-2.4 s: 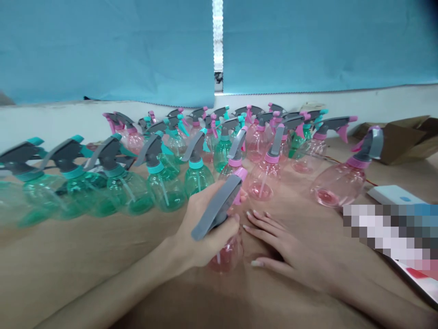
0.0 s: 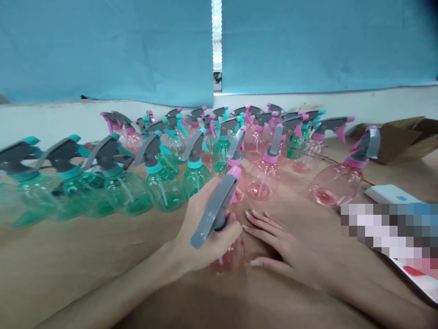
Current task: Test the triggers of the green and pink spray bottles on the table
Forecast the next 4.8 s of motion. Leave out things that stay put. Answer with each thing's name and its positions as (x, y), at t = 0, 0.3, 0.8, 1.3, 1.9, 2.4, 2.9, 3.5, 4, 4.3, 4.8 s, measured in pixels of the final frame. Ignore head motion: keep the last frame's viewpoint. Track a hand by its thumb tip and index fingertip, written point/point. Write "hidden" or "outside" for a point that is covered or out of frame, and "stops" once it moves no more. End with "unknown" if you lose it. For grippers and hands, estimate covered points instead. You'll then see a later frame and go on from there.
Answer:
pink spray bottle with grey trigger head: (222, 230) (223, 233) (225, 231) (225, 231) (225, 231) (225, 232) (224, 233) (228, 230) (244, 223) (289, 216) (318, 199)
left hand: (233, 215)/(228, 209) (233, 220)/(227, 218) (238, 218)/(239, 203) (242, 216)/(241, 197) (241, 215)/(241, 197) (241, 217)/(242, 200) (238, 217)/(232, 213) (242, 209)/(238, 211) (258, 204)/(253, 203) (301, 199)/(300, 193) (350, 206)/(327, 162)

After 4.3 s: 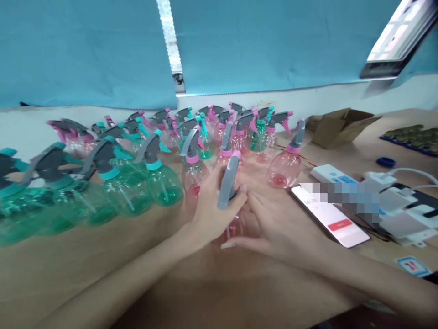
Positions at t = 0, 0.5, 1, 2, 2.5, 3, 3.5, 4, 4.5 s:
pink spray bottle with grey trigger head: (231, 203) (256, 186) (261, 168) (254, 159) stops
pink spray bottle with grey trigger head: (287, 161) (287, 161) (287, 161) (287, 161) (287, 161) (289, 156) (269, 188) (218, 212) (181, 222)
left hand: (241, 187)/(239, 183) (276, 188)/(260, 154) (240, 218)/(247, 202) (254, 237)/(254, 214) (254, 228)/(255, 211) (256, 226)/(257, 208) (237, 197)/(236, 185) (230, 206)/(215, 166) (187, 209)/(188, 203)
right hand: (224, 245)/(223, 196) (250, 215)/(251, 188) (257, 180)/(267, 167) (252, 170)/(260, 151) (297, 162)/(307, 154) (281, 166)/(291, 149) (257, 212)/(267, 180) (206, 258)/(215, 209) (205, 275)/(193, 213)

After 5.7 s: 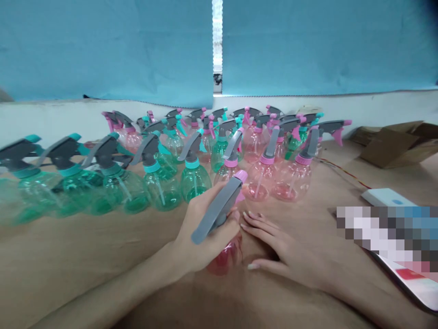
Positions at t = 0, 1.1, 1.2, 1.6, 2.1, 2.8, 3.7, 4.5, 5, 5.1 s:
left hand: (237, 216)/(233, 212) (236, 212)/(243, 200) (238, 213)/(242, 200) (240, 216)/(241, 202) (232, 216)/(226, 219) (236, 210)/(236, 205) (237, 213)/(238, 205) (236, 214)/(239, 204) (227, 219)/(223, 220) (227, 218)/(222, 218)

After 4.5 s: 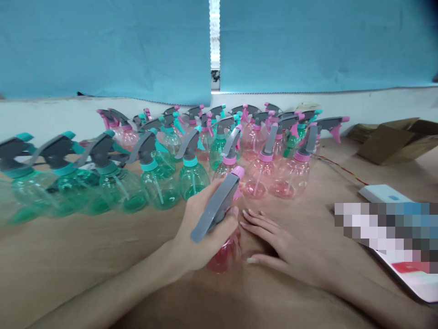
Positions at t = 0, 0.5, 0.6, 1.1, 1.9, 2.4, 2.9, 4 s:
left hand: (235, 212)/(238, 202) (226, 217)/(222, 218) (226, 216)/(220, 216) (232, 208)/(230, 203) (232, 207)/(233, 199) (232, 209)/(232, 202) (224, 212)/(221, 209) (232, 216)/(236, 195)

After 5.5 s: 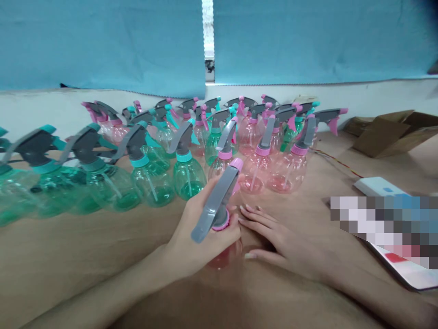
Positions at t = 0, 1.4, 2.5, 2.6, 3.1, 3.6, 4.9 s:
pink spray bottle with grey trigger head: (221, 222) (221, 224) (323, 214) (341, 193) (333, 163) (329, 165) (329, 165)
left hand: (234, 216)/(239, 181) (235, 214)/(233, 175) (353, 262)/(311, 173) (338, 249)/(308, 181) (312, 228)/(308, 198) (292, 235)/(291, 212) (133, 259)/(140, 251)
right hand: (250, 257)/(238, 218) (249, 258)/(239, 219) (311, 245)/(305, 209) (332, 215)/(334, 188) (320, 172)/(330, 150) (324, 175)/(342, 149) (161, 256)/(159, 259)

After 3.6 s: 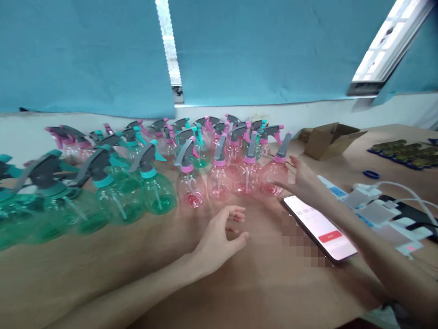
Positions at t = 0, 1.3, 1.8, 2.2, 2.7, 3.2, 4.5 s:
green spray bottle with grey trigger head: hidden outside outside outside outside outside (201, 230)
left hand: (245, 235)/(244, 215) (93, 282)/(101, 274) outside outside unknown
right hand: (271, 180)/(284, 158) (124, 275)/(121, 278) (68, 307)/(57, 311) outside outside outside (196, 222)/(205, 225)

